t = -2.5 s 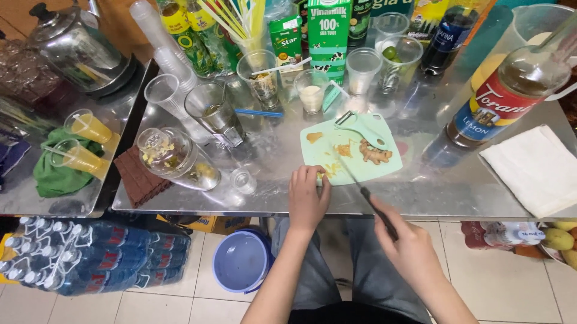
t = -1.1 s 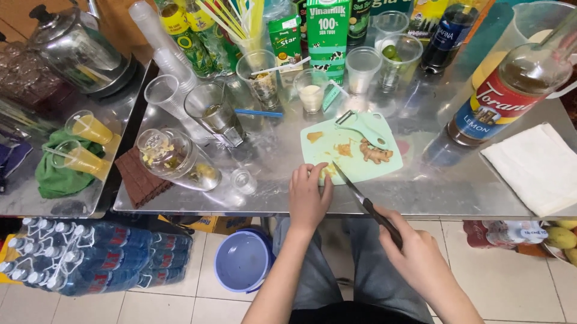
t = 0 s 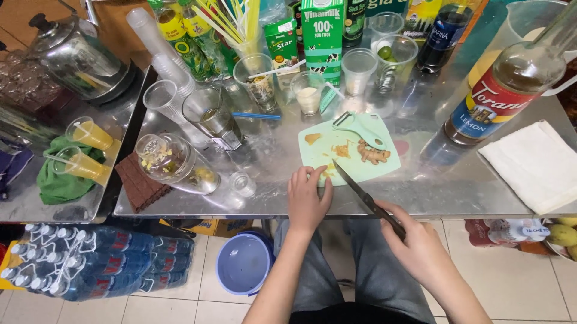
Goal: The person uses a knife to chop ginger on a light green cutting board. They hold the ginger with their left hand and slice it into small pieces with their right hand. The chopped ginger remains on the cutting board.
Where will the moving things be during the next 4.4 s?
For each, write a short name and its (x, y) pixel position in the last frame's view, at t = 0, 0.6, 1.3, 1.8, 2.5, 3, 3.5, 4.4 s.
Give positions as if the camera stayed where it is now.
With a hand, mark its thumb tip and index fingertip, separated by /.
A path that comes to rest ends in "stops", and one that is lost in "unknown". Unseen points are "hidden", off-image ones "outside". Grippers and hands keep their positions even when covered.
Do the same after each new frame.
left hand: (328, 180)/(325, 168) (330, 181)/(328, 168) (332, 182)/(328, 168) (330, 180)/(327, 167) (329, 181)/(325, 167) (329, 182)/(324, 167) (331, 182)/(332, 162) (327, 178)/(330, 155)
right hand: (384, 224)/(374, 203) (381, 222)/(370, 202) (382, 232)/(374, 207) (378, 230)/(371, 204) (375, 231)/(367, 204) (374, 229)/(370, 200) (371, 235)/(364, 205) (379, 226)/(371, 202)

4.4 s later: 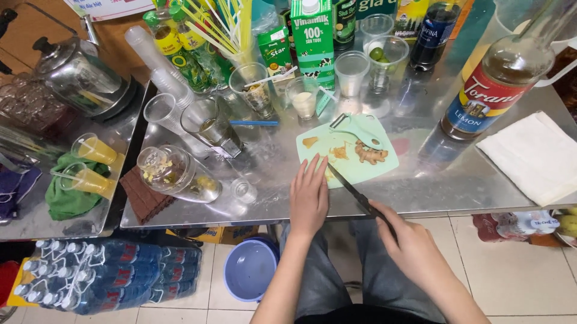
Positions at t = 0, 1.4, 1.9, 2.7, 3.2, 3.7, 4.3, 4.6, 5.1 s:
black-handled kitchen knife: (362, 200) (361, 198) (361, 197) (358, 195) (357, 194) (356, 190) (369, 186) (373, 183) (371, 173)
left hand: (325, 181)/(327, 158) (320, 179)/(322, 165) (319, 179)/(321, 166) (318, 179)/(317, 164) (318, 178)/(316, 164) stops
right hand: (379, 225)/(371, 202) (373, 222)/(369, 206) (373, 220)/(370, 206) (369, 219)/(368, 208) (369, 217)/(366, 203) (369, 216)/(368, 201) (388, 212)/(380, 194) (388, 207)/(383, 186) (387, 196)/(379, 180)

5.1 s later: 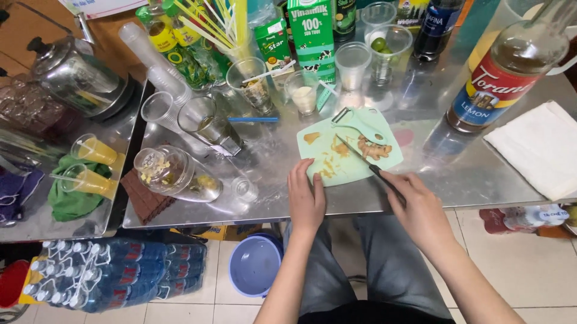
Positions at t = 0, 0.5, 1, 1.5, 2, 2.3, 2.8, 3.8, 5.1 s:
black-handled kitchen knife: (373, 168) (373, 166) (374, 186) (365, 193) (356, 198) (362, 192) (360, 192) (355, 190) (314, 188)
left hand: (316, 176)/(312, 161) (311, 176)/(311, 162) (308, 176)/(310, 164) (308, 175)/(311, 164) (300, 177)/(305, 167) (302, 177)/(306, 167) (309, 177)/(314, 171) (331, 191)/(337, 200) (314, 208)/(312, 199)
right hand: (390, 192)/(382, 176) (390, 189)/(382, 171) (394, 212)/(385, 191) (383, 218)/(375, 198) (375, 224)/(367, 203) (379, 217)/(370, 198) (379, 217)/(371, 200) (371, 224)/(371, 206) (381, 175)/(380, 162)

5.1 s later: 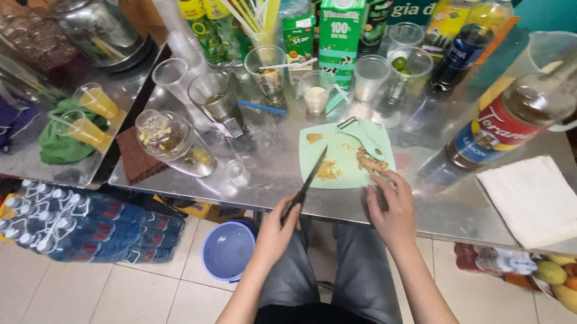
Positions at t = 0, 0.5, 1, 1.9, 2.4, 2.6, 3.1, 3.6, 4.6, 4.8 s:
left hand: (300, 206)/(301, 198) (297, 205)/(297, 198) (296, 205)/(297, 193) (297, 204)/(299, 193) (298, 213)/(299, 199) (300, 210)/(300, 195) (303, 207)/(302, 190) (306, 202)/(307, 188) (303, 212)/(301, 199) (308, 210)/(306, 198)
right hand: (372, 190)/(374, 177) outside (534, 104)/outside (489, 139)/outside (359, 198)/(364, 180) (354, 199)/(357, 186) stops

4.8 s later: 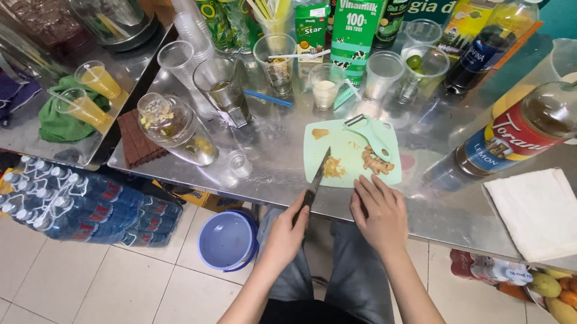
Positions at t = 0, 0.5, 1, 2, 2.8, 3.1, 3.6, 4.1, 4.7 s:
black-handled kitchen knife: (312, 190) (316, 186) (318, 186) (301, 172) (318, 187) (318, 189) (312, 189) (319, 188) (330, 198)
left hand: (306, 205)/(305, 193) (307, 214)/(312, 189) (311, 211)/(312, 185) (297, 188)/(297, 172) (305, 211)/(311, 191) (306, 212)/(311, 191) (306, 212)/(307, 192) (312, 211)/(312, 189) (321, 216)/(323, 196)

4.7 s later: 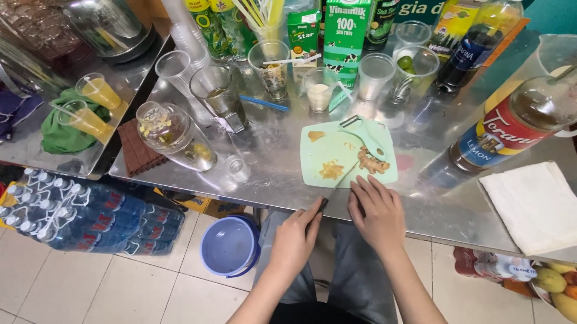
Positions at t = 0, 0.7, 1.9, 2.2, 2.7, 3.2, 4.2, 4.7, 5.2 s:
black-handled kitchen knife: (327, 199) (317, 189) (311, 182) (315, 187) (310, 170) (306, 172) (316, 170) (305, 173) (291, 182)
left hand: (319, 217)/(321, 197) (310, 209)/(310, 189) (306, 202)/(305, 186) (307, 203)/(308, 186) (302, 188)/(306, 173) (292, 187)/(298, 177) (304, 186)/(311, 174) (292, 193)/(296, 181) (281, 202)/(283, 187)

